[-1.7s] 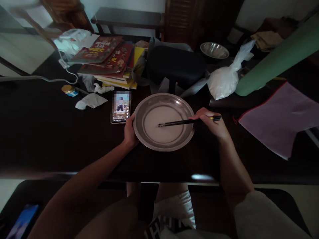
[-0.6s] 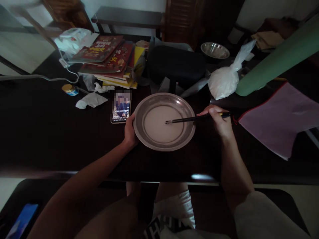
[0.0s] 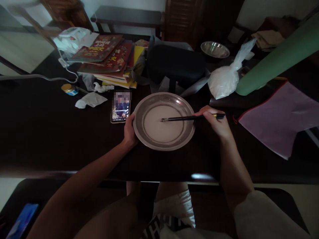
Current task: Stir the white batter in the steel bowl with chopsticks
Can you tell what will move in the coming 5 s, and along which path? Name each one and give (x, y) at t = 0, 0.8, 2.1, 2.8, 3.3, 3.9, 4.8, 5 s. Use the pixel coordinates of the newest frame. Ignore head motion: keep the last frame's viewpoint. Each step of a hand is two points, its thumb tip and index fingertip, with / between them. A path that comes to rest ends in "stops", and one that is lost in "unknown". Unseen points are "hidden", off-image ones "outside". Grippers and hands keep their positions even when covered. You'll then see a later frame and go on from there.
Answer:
pair of black chopsticks: (193, 118) (198, 121) (198, 119) (198, 120) (191, 119) (192, 122) (199, 118) (193, 117)

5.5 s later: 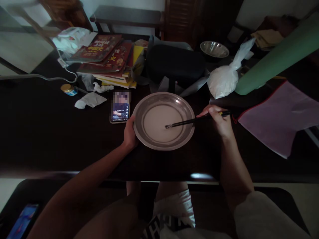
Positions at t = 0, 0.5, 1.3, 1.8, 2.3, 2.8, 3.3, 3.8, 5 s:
pair of black chopsticks: (198, 119) (192, 118) (199, 118) (191, 120) (199, 118) (190, 120) (199, 118) (190, 121) (199, 119)

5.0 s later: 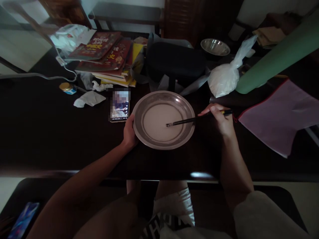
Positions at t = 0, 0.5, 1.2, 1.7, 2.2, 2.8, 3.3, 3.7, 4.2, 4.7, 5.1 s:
pair of black chopsticks: (199, 118) (191, 120) (190, 119) (199, 117) (192, 121) (198, 120) (191, 118) (193, 116) (198, 120) (191, 118) (192, 117)

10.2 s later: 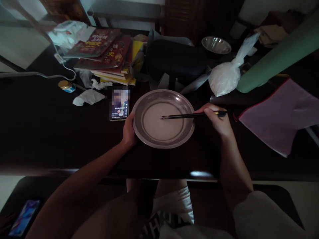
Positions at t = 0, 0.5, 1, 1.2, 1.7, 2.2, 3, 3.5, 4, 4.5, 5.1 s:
pair of black chopsticks: (194, 116) (193, 121) (194, 115) (190, 121) (197, 116) (191, 121) (192, 120) (195, 112) (201, 115) (191, 119) (199, 113)
right hand: (203, 109)/(196, 114) (203, 109)/(196, 114) (203, 109)/(196, 113) (202, 110)/(195, 114) (204, 108)/(197, 113) (202, 111)/(196, 116) (205, 109)/(204, 106) (207, 106)/(211, 104) (215, 101)/(209, 105) (205, 108)/(200, 113) (209, 105)/(203, 109)

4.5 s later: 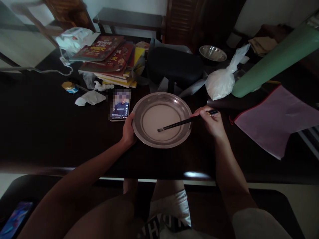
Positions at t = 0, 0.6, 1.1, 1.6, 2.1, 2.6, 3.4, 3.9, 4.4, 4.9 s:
pair of black chopsticks: (188, 120) (196, 114) (191, 120) (187, 116) (194, 118) (186, 120) (185, 117) (193, 118) (184, 120) (192, 116)

